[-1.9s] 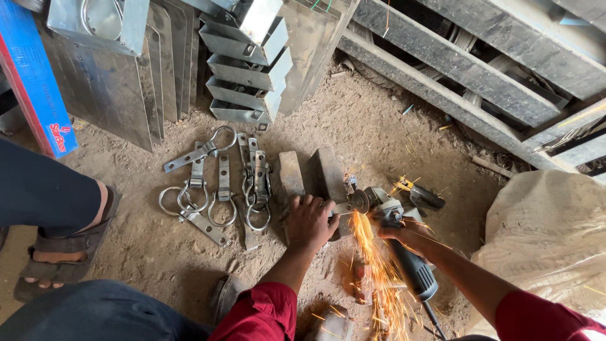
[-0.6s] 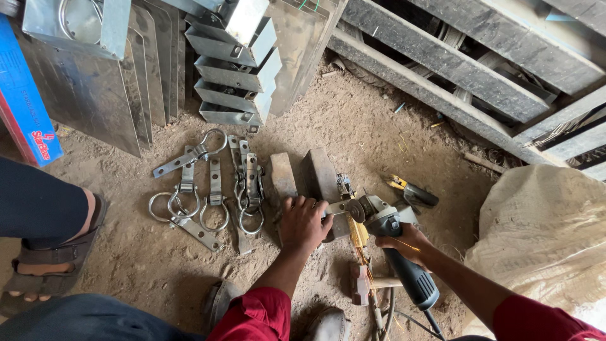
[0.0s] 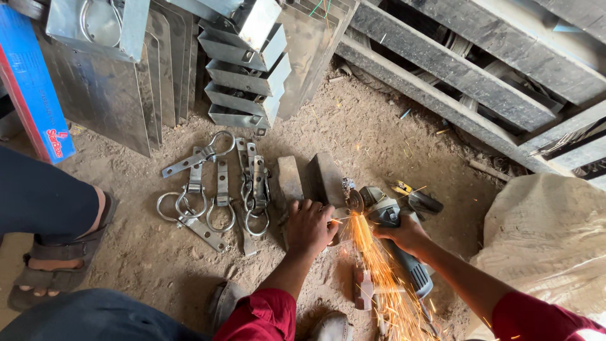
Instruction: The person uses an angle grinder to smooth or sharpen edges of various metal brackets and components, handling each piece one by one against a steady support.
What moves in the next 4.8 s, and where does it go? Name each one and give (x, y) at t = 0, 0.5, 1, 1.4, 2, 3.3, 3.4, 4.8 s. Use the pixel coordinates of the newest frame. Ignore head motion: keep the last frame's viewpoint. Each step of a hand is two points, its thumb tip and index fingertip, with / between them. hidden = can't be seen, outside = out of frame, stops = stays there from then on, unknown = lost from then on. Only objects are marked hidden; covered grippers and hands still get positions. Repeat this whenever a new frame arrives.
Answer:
left hand: (337, 221)/(328, 213) (339, 221)/(331, 209) (325, 213)/(322, 219) (326, 214)/(320, 223) (330, 218)/(325, 224) (333, 226)/(322, 207) stops
right hand: (376, 234)/(388, 225) (386, 240)/(398, 231) (382, 237)/(396, 230) (380, 237)/(393, 229) (378, 239)/(385, 234) (378, 247)/(389, 239) stops

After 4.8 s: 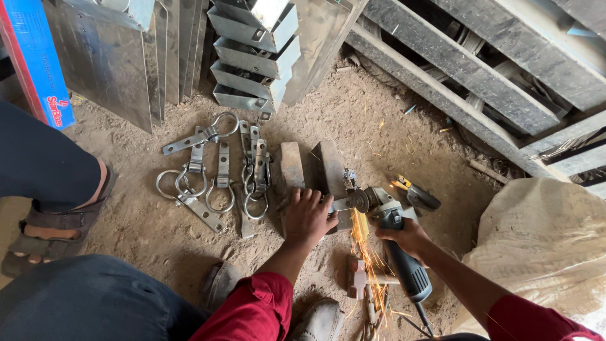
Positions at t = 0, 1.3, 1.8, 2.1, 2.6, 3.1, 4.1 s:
angle grinder: (396, 241) (394, 237) (396, 238) (396, 238) (396, 239) (396, 241) (400, 252)

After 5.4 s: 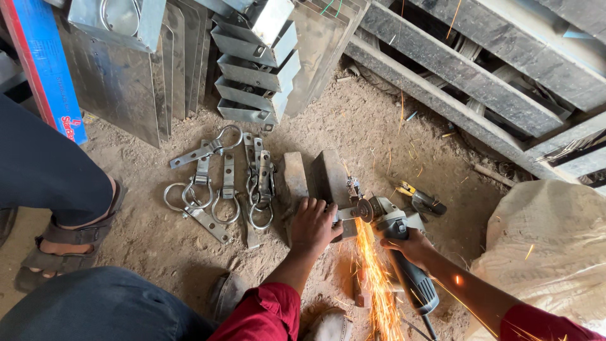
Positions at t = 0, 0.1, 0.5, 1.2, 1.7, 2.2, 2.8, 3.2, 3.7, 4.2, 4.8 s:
angle grinder: (402, 252) (403, 252) (404, 255) (466, 211) (453, 227) (448, 227) (452, 227) (449, 226) (450, 228) (438, 231) (455, 224)
steel strap bracket with ring: (339, 215) (339, 214) (340, 214) (285, 184) (264, 181) stops
steel strap bracket with ring: (210, 148) (210, 148) (210, 148) (210, 148) (210, 148) (210, 148) (210, 148) (210, 148) (210, 148) (235, 122) (351, 180)
steel strap bracket with ring: (227, 189) (227, 189) (227, 189) (227, 189) (227, 189) (238, 181) (238, 187) (238, 184) (235, 203) stops
left hand: (340, 221)/(330, 208) (340, 221)/(330, 207) (341, 220)/(331, 205) (293, 187)/(281, 176) (245, 187)/(238, 178) (235, 184)/(237, 185) (233, 190)/(218, 191) (236, 190)/(233, 190) (215, 168)/(199, 153) (241, 131)/(226, 128) (303, 150)/(296, 152)
right hand: (381, 245)/(387, 241) (381, 245)/(388, 240) (384, 248)/(394, 242) (456, 200)/(458, 203) (440, 217)/(443, 222) (436, 216)/(441, 222) (440, 216)/(444, 223) (438, 216)/(441, 223) (436, 218)/(442, 222) (428, 222)/(431, 227) (441, 213)/(446, 217)

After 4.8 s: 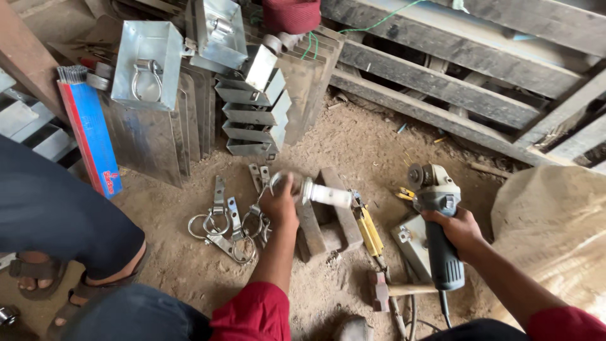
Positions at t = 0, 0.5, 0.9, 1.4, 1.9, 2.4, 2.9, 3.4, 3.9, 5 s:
angle grinder: (440, 224) (439, 223) (440, 228) (436, 228) (434, 227) (432, 226) (416, 241) (401, 254) (398, 254) (397, 257)
steel strap bracket with ring: (312, 191) (303, 202) (291, 218) (297, 224) (300, 217) (318, 216) (328, 220) (331, 225) stops
left hand: (289, 174)/(285, 177) (261, 187)/(276, 202) (263, 205)/(259, 219) (275, 202)/(278, 211) (284, 190)/(286, 200) (308, 205)/(305, 205) (331, 227)/(324, 215) (339, 235)/(329, 219) stops
right hand: (425, 215)/(433, 218) (424, 216)/(433, 217) (426, 218)/(433, 219) (422, 219)/(430, 218) (419, 220)/(428, 219) (417, 220)/(425, 220) (401, 236)/(411, 231) (385, 249)/(394, 245) (383, 251)/(396, 246) (380, 252)/(395, 247)

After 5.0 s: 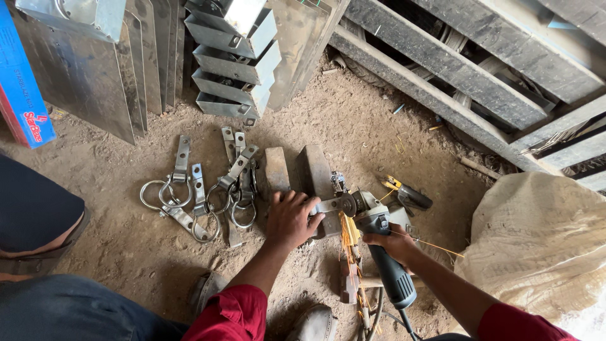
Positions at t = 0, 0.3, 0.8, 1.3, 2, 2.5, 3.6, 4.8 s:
angle grinder: (381, 246) (381, 246) (383, 245) (406, 214) (386, 244) stops
steel strap bracket with ring: (319, 207) (319, 207) (315, 210) (349, 213) (323, 207) stops
left hand: (323, 216)/(315, 199) (323, 215)/(316, 198) (325, 219)/(318, 207) (352, 221)/(346, 205) (327, 214)/(321, 200) stops
right hand: (365, 240)/(379, 235) (363, 240)/(372, 234) (358, 236)/(364, 227) (309, 219)/(315, 210) (367, 237)/(375, 233) (367, 235)/(379, 231) stops

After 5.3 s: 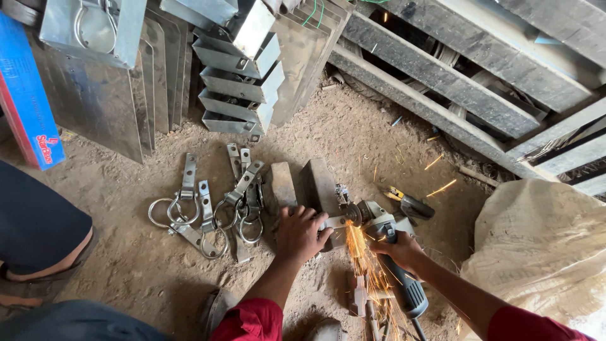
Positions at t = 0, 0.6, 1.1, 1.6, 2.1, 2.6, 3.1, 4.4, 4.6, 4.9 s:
steel strap bracket with ring: (328, 223) (329, 222) (328, 222) (329, 220) (329, 220) (329, 220) (330, 220) (338, 215) stops

